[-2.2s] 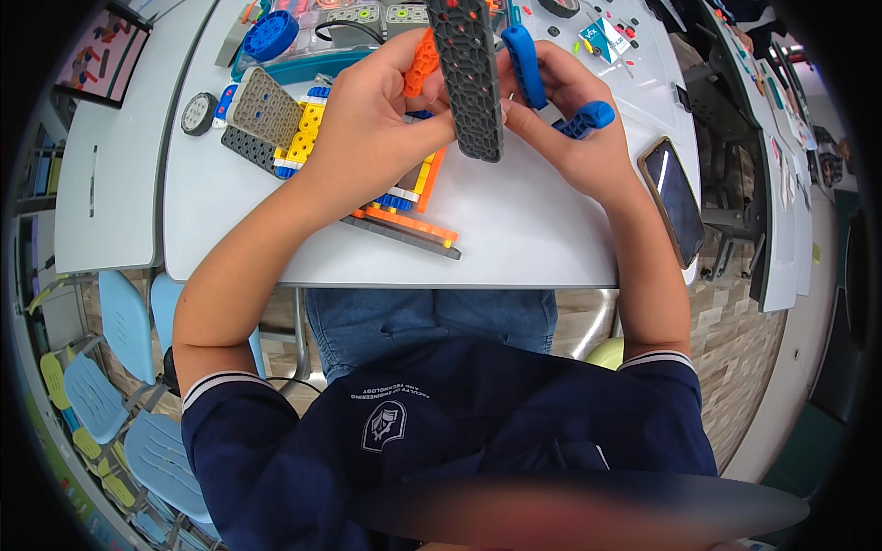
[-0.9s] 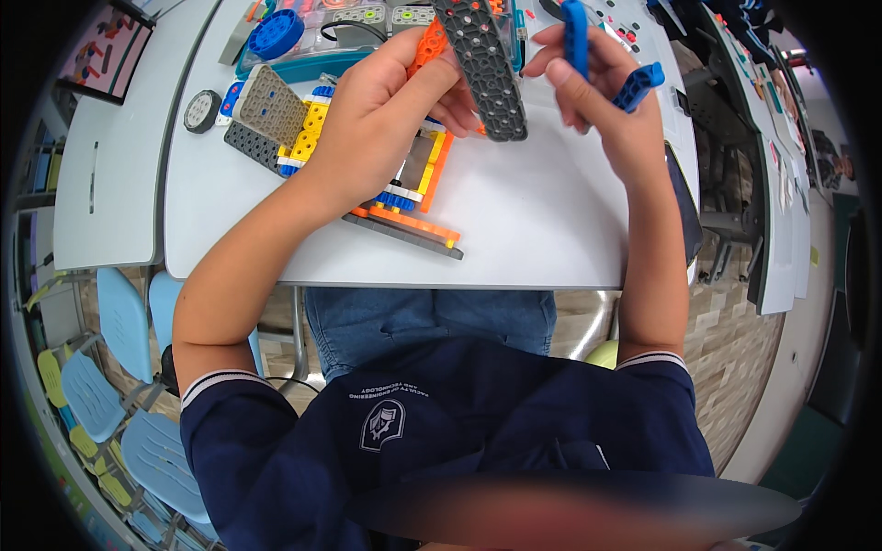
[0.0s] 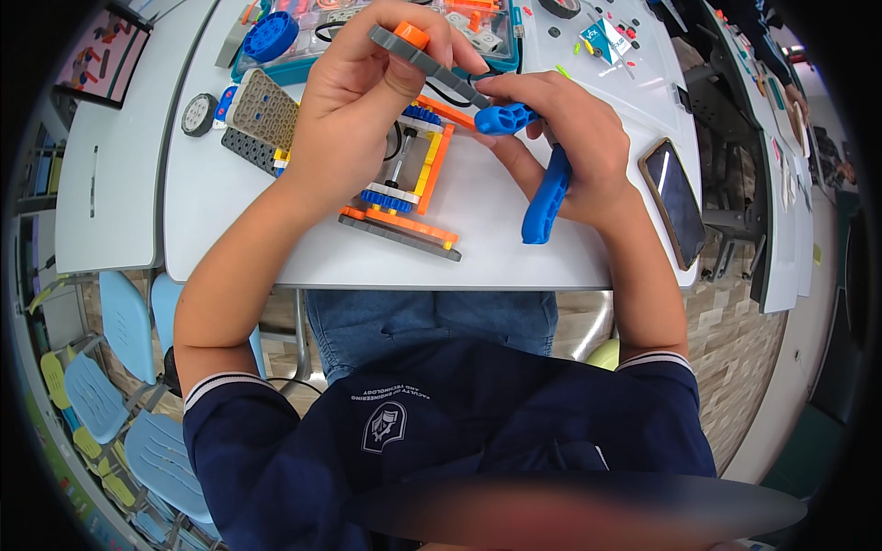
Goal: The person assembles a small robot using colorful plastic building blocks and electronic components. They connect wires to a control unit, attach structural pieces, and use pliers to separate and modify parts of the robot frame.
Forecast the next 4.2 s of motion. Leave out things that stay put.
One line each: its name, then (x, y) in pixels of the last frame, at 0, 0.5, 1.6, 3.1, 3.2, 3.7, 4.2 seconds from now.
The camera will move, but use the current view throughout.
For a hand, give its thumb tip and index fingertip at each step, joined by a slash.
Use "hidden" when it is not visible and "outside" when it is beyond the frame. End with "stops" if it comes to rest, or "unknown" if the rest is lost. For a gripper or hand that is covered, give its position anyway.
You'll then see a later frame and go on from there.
dark gray perforated plate: (431, 66) (457, 55) (476, 57) (443, 68) (440, 70) (437, 76) (458, 68)
short orange beam: (411, 36) hidden (405, 102) (387, 151) stops
blue-handled gray pliers: (535, 149) (554, 121) (578, 114) (527, 148) (526, 149) (522, 153) (546, 130)
small red connector pin: hidden (428, 17) (439, 16) (418, 44) (415, 46) (410, 49) (432, 27)
left hand: (414, 62)/(426, 59) (386, 42)/(421, 28) (411, 33)/(460, 15) (390, 36)/(417, 39) (392, 38)/(416, 41) (401, 60)/(407, 40) (398, 38)/(421, 15)
right hand: (485, 131)/(485, 85) (485, 125)/(489, 82) (507, 123)/(504, 74) (481, 150)/(468, 113) (481, 149)/(471, 113) (478, 151)/(473, 116) (497, 127)/(490, 99)

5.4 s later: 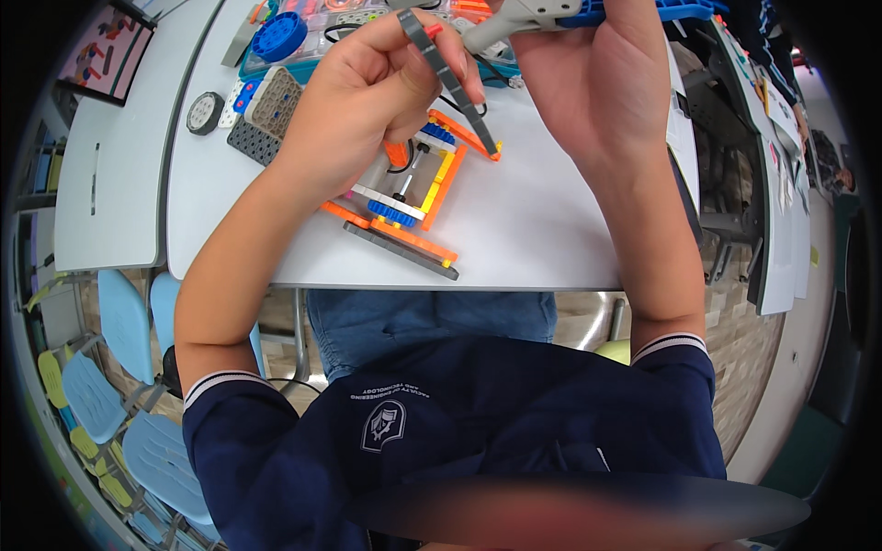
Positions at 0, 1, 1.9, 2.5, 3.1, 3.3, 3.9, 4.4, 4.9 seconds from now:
dark gray perforated plate: (449, 83) (448, 80) (478, 114) (425, 82) (428, 80) (427, 80) (435, 83) (436, 81) (390, 78)
short orange beam: (395, 149) (393, 146) (393, 142) (392, 140) (390, 143) (392, 144) (391, 147) (393, 139) (399, 115)
blue-handled gray pliers: (572, 11) (547, 8) (571, 35) (676, 27) (640, 26) (629, 24) (634, 20) (632, 20) (488, 94)
left hand: (430, 60)/(434, 64) (411, 56)/(423, 61) (475, 109)/(483, 105) (400, 79)/(387, 64) (398, 68)/(389, 58) (398, 69)/(389, 57) (401, 71)/(397, 62) (393, 62)/(391, 48) (330, 36)/(346, 33)

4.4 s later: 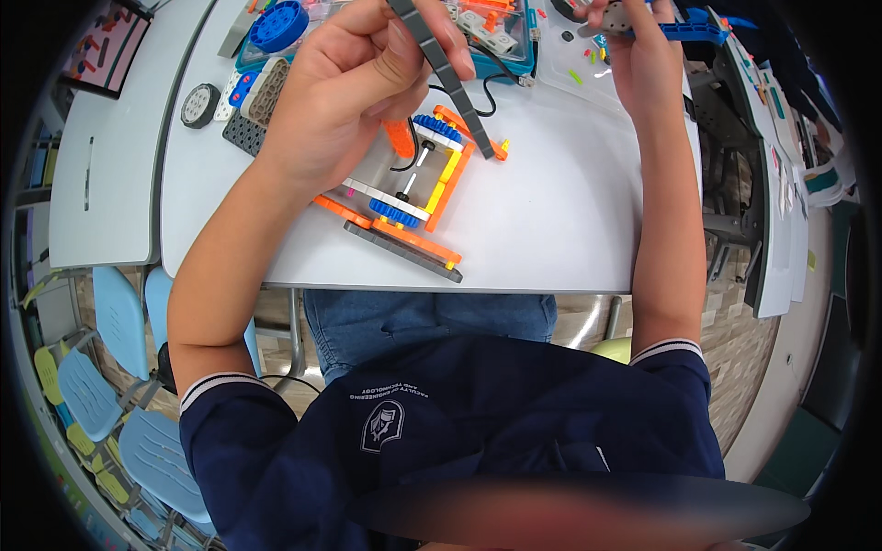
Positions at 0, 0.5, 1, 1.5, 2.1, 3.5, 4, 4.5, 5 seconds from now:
dark gray perforated plate: (445, 74) (397, 70) (424, 46) (431, 43) (411, 50) (508, 16) (508, 19) (509, 14) (475, 33)
short orange beam: (398, 135) (407, 110) (434, 88) (442, 96) (444, 185) (402, 203) (459, 188) (449, 166) (471, 77)
blue-handled gray pliers: (644, 21) (499, 90) (525, 76) (535, 68) (511, 74) (617, 24) (614, 25) (625, 25) (590, 37)
left hand: (401, 53)/(398, 39) (334, 24)/(351, 21) (346, 34)/(390, 25) (358, 2)/outside (399, 24)/outside (412, 183)/(444, 152) (448, 175)/(455, 149) (443, 176)/(442, 145) (463, 96)/(454, 69)
right hand: outside (423, 131)/(436, 92) (436, 123)/(462, 75) (439, 109)/(459, 65) (425, 103)/(442, 74) (540, 13)/(562, 10) (539, 14)/(557, 10) (546, 11)/(563, 5) (507, 33)/(523, 23)

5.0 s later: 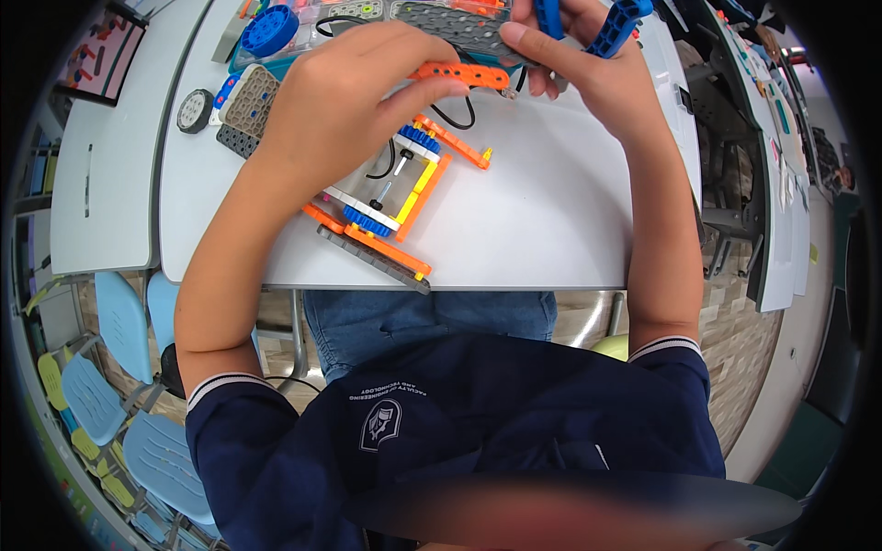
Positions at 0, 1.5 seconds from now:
dark gray perforated plate: (464, 30) (479, 83)
short orange beam: (460, 74) (493, 93)
blue-handled gray pliers: (580, 30) (547, 67)
left hand: (454, 94)/(443, 67) (453, 120)/(435, 111)
right hand: (496, 29)/(512, 18) (541, 86)/(532, 57)

